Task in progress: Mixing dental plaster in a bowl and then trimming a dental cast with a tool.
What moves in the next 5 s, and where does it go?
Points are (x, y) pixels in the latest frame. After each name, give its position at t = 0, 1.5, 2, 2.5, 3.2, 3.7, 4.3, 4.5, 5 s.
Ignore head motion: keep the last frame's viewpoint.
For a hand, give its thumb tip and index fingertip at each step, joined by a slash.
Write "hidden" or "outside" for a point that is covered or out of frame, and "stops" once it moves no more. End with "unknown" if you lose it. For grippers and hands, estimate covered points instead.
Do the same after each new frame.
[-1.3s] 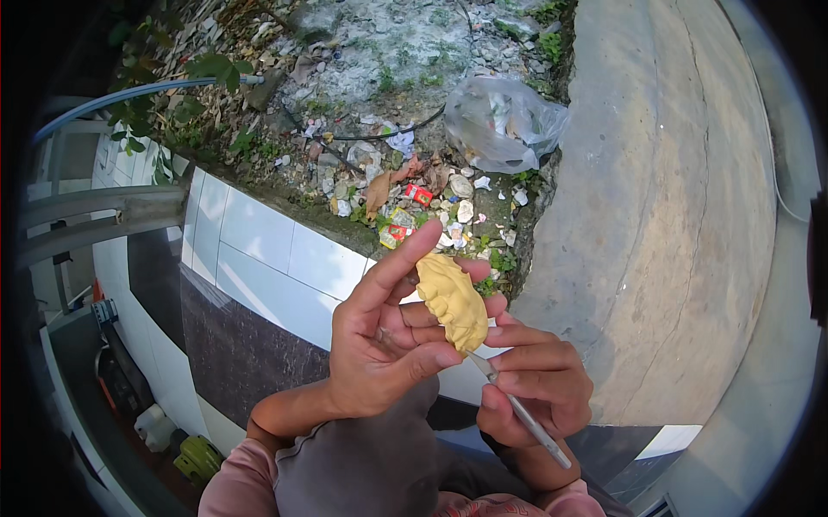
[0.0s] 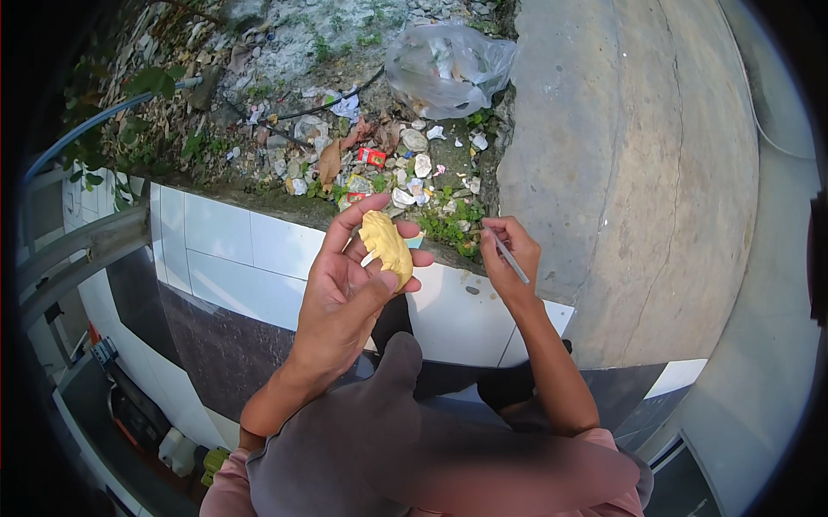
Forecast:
yellow plaster dental cast: (386, 248) (344, 231) (345, 230) (367, 250) (368, 286) (383, 285) (395, 310) (396, 318) (394, 318)
metal craft knife: (507, 255) (447, 277) (461, 271) (511, 346) (484, 377) (495, 363) (479, 382) (479, 385) (475, 388)
left hand: (399, 271)/(380, 199) (351, 238)/(332, 192) (354, 244)/(328, 184) (383, 291)/(335, 177) (400, 318)/(345, 236) (358, 291)/(384, 223) (362, 277)/(423, 253) (366, 285)/(417, 256) (366, 288)/(416, 255)
right hand: (489, 234)/(494, 226) (428, 254)/(434, 253) (438, 256)/(442, 254) (472, 329)/(489, 297) (441, 357)/(463, 326) (453, 352)/(483, 319) (431, 355)/(457, 347) (431, 360)/(454, 353) (429, 363)/(448, 354)

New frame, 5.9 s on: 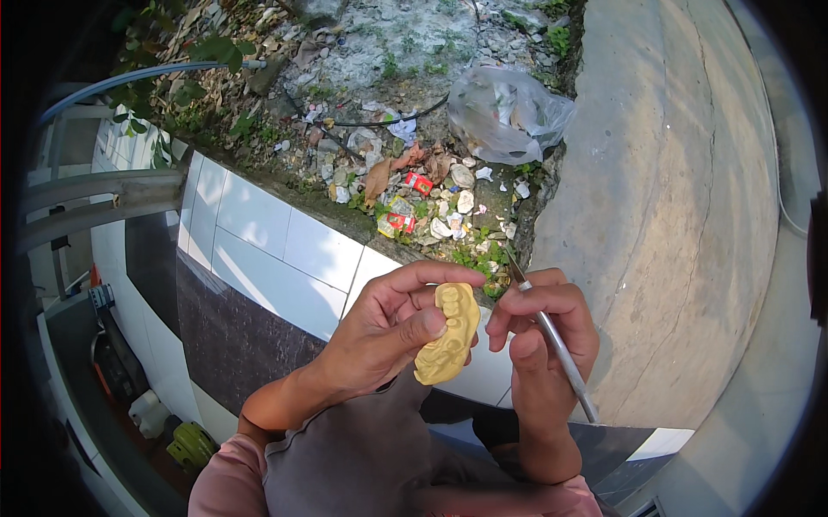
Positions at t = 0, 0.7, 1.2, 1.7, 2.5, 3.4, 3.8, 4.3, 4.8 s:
yellow plaster dental cast: (452, 335) (449, 333) (450, 310) (450, 299) (437, 302) (425, 314) (427, 313) (423, 315) (418, 299)
metal craft knife: (554, 336) (567, 309) (494, 285) (485, 340) (540, 361) (501, 399) (494, 397) (549, 365) (551, 308)
left hand: (440, 315)/(475, 277) (438, 313)/(475, 274) (430, 299)/(466, 256) (435, 306)/(460, 245) (429, 309)/(445, 240) (431, 300)/(459, 268) (430, 298)/(456, 265) (420, 292)/(467, 270) (412, 283)/(443, 256)
right hand: (507, 344)/(512, 304) (548, 284)/(532, 271) (470, 295)/(482, 280) (481, 324)/(484, 317) (505, 344)/(518, 319) (461, 365)/(471, 363) (460, 364)/(465, 359) (548, 359)/(531, 309) (558, 295)/(535, 276)

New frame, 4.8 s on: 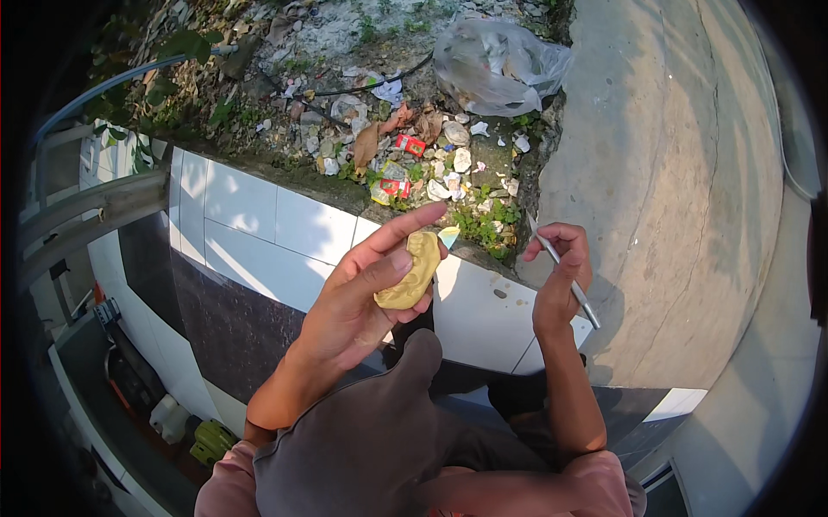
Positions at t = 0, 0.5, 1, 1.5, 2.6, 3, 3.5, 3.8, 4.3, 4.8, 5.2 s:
yellow plaster dental cast: (414, 273) (400, 250) (401, 241) (405, 247) (421, 305) (418, 310) (414, 310) (414, 310) (363, 243) (362, 235) (386, 245)
metal craft knife: (564, 270) (495, 263) (492, 263) (496, 264) (522, 379) (515, 381) (510, 385) (514, 387) (501, 263) (490, 255) (532, 270)
left hand: (405, 256)/(438, 220) (382, 238)/(399, 209) (397, 249)/(393, 201) (401, 259)/(393, 201) (448, 335)/(393, 277) (447, 338)/(389, 283) (449, 342)/(382, 283) (449, 341)/(378, 282) (376, 272)/(333, 202) (367, 259)/(336, 196) (394, 273)/(361, 204)
right hand: (571, 256)/(544, 235) (470, 245)/(473, 244) (465, 244)/(468, 244) (468, 249)/(469, 247) (482, 358)/(507, 341) (475, 358)/(499, 347) (459, 356)/(487, 344) (474, 359)/(503, 347) (478, 246)/(482, 241) (466, 244)/(466, 242) (505, 255)/(500, 252)

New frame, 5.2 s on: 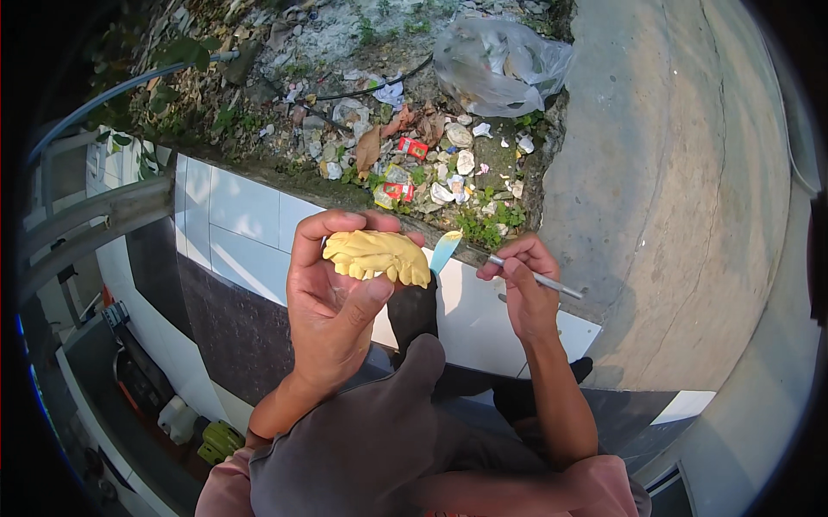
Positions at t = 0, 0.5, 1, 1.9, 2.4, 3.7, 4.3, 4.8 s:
yellow plaster dental cast: (376, 256) (414, 302) (418, 313) (409, 313) (408, 316) (395, 327) (399, 334) (399, 295)
metal craft knife: (533, 275) (534, 379) (523, 387) (511, 388) (512, 402) (495, 383) (468, 397) (502, 296)
left hand: (384, 284)/(352, 214) (419, 341)/(401, 247) (432, 348)/(400, 267) (430, 350)/(391, 274) (438, 350)/(371, 295) (431, 348)/(361, 321) (430, 356)/(376, 335) (408, 326)/(377, 264)
right hand: (505, 261)/(500, 257) (493, 371)/(523, 346) (480, 371)/(511, 351) (459, 364)/(488, 352) (474, 393)/(504, 359) (431, 372)/(434, 338) (412, 381)/(403, 370) (491, 269)/(494, 266)

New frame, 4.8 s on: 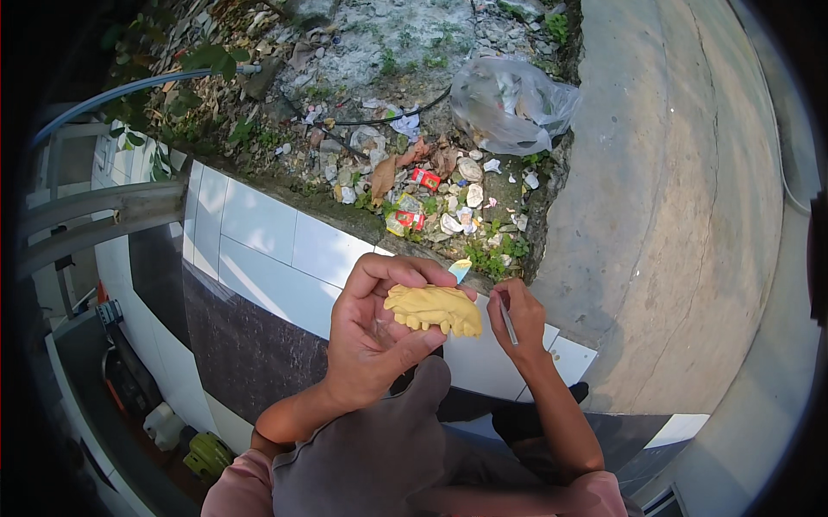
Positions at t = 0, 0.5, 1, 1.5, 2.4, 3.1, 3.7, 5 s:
yellow plaster dental cast: (433, 309) (422, 305) (423, 325) (424, 328) (433, 327) (432, 326) (442, 317) (415, 286)
metal craft knife: (507, 321) (531, 379) (515, 398) (509, 401) (510, 374) (539, 322) (509, 333) (506, 290)
left hand: (439, 337)/(416, 280) (438, 331)/(404, 282) (447, 341)/(405, 316) (449, 345)/(407, 322) (454, 350)/(413, 323) (441, 339)/(440, 315) (448, 326)/(431, 296) (402, 274)/(417, 264)
right hand: (497, 296)/(501, 293) (493, 352)/(510, 334) (480, 376)/(501, 361) (467, 372)/(488, 362) (454, 365)/(455, 341) (515, 292)/(519, 294) (486, 324)/(491, 321) (477, 278)/(479, 275)

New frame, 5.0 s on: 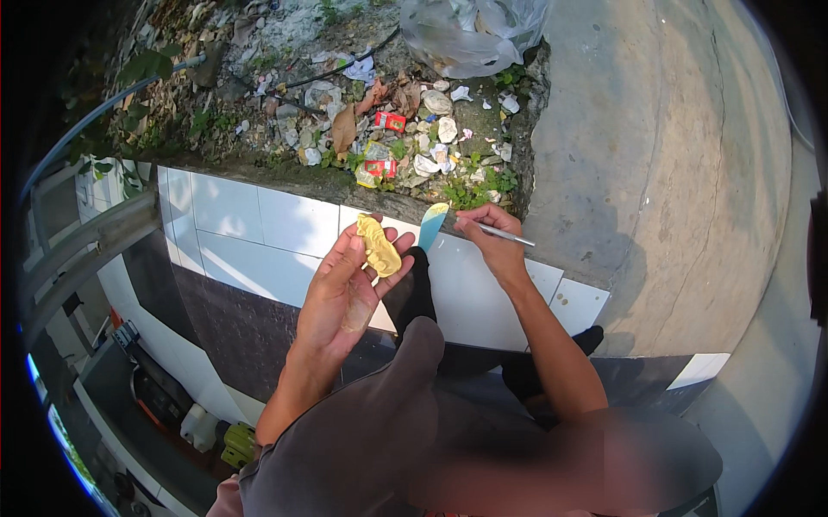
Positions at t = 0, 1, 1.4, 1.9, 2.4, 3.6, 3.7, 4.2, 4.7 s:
yellow plaster dental cast: (378, 246) (390, 314) (387, 319) (386, 316) hidden (382, 320) (381, 320) (372, 312) (356, 301)
metal craft knife: (497, 231) (512, 409) (509, 407) (505, 406) (505, 405) (493, 379) (494, 378) (575, 285) (518, 249)
left hand: (357, 236)/(378, 219) (415, 341)/(383, 275) (418, 351)/(382, 282) (418, 348)/(383, 279) unknown
right hand: (462, 222)/(464, 218) (459, 379)/(487, 357) (452, 372)/(478, 356) (450, 383)/(478, 352) (456, 366)/(476, 351) (405, 341)/(398, 319) (405, 340)/(400, 319) (527, 226)/(508, 197) (505, 215)/(508, 213)

